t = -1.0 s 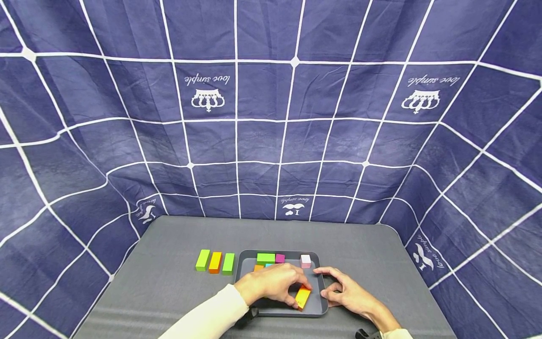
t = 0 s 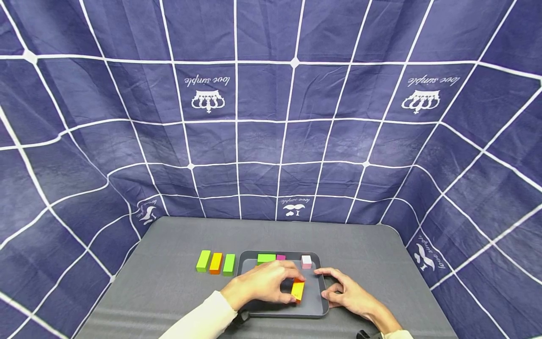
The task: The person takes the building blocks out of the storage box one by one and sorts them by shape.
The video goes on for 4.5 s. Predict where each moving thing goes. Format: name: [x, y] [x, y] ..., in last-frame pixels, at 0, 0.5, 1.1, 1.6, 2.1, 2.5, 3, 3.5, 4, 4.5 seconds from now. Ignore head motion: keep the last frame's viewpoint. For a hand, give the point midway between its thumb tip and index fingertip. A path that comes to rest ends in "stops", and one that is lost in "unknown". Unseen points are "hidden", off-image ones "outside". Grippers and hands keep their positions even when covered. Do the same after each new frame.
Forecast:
long orange block: [297, 291] [288, 288] [275, 285] [264, 281] [249, 272] [233, 265] [219, 261] [205, 256] [194, 254] [190, 256]
left hand: [298, 295] [288, 293] [276, 289] [263, 285] [247, 275] [231, 270] [217, 265] [201, 261] [190, 258] [185, 258]

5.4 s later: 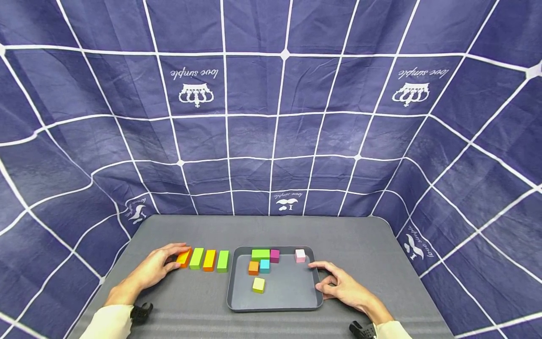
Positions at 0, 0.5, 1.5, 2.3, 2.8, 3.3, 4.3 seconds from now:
long green block: [260, 254] [260, 254] [260, 254] [260, 254] [261, 255] [252, 263] [251, 269]
left hand: [180, 260] [180, 259] [218, 254] [253, 262] [254, 266] [249, 270] [249, 275]

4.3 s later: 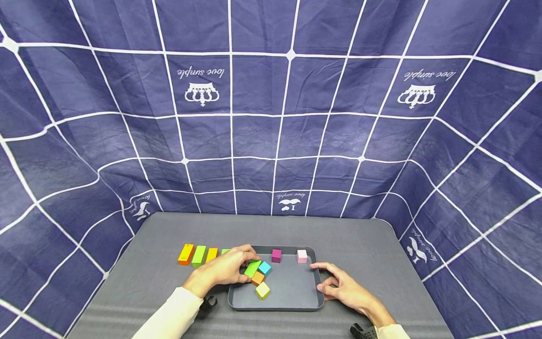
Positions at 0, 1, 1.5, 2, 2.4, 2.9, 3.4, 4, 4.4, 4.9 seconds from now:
long green block: [252, 268] [243, 261] [231, 256] [216, 253] [203, 252] [192, 250] [182, 248] [172, 249] stops
left hand: [251, 274] [242, 264] [230, 259] [215, 256] [202, 255] [189, 254] [177, 252] [169, 252] stops

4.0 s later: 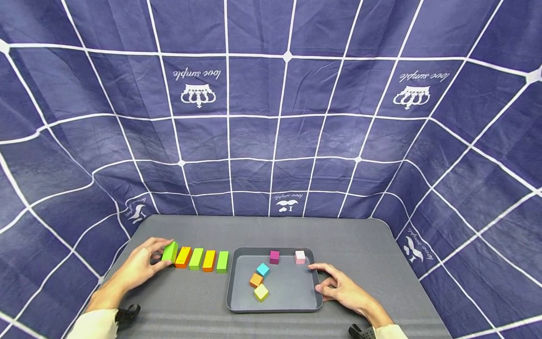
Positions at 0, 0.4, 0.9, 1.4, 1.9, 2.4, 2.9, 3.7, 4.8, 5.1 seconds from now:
left hand: [166, 255] [165, 258] [167, 259] [166, 257] [168, 251] [186, 249] [210, 257] [243, 275] [257, 290] [257, 290]

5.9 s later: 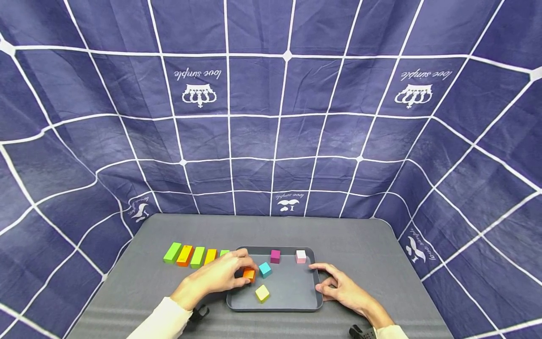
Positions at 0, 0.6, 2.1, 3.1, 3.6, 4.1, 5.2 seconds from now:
orange cube: [249, 275] [232, 271] [218, 283] stops
left hand: [249, 281] [232, 276] [217, 288] [235, 281] [255, 290] [264, 299] [265, 304]

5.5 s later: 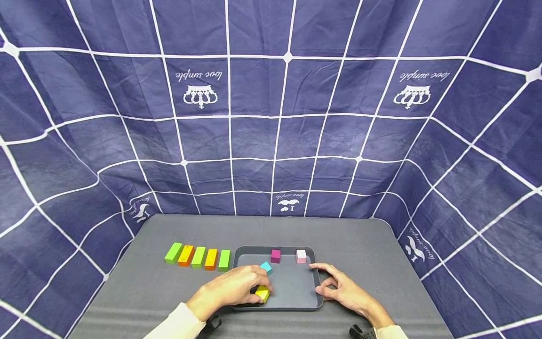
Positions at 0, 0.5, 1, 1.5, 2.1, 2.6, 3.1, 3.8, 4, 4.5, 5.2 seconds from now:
yellow cube: [263, 294] [253, 291] [244, 286] [233, 280] [216, 277] [204, 276] [204, 280] [204, 280] [205, 279] [205, 279] hidden
left hand: [264, 302] [254, 299] [244, 295] [233, 287] [215, 282] [205, 280] [203, 284] [204, 284] [204, 282] [221, 272] [261, 267]

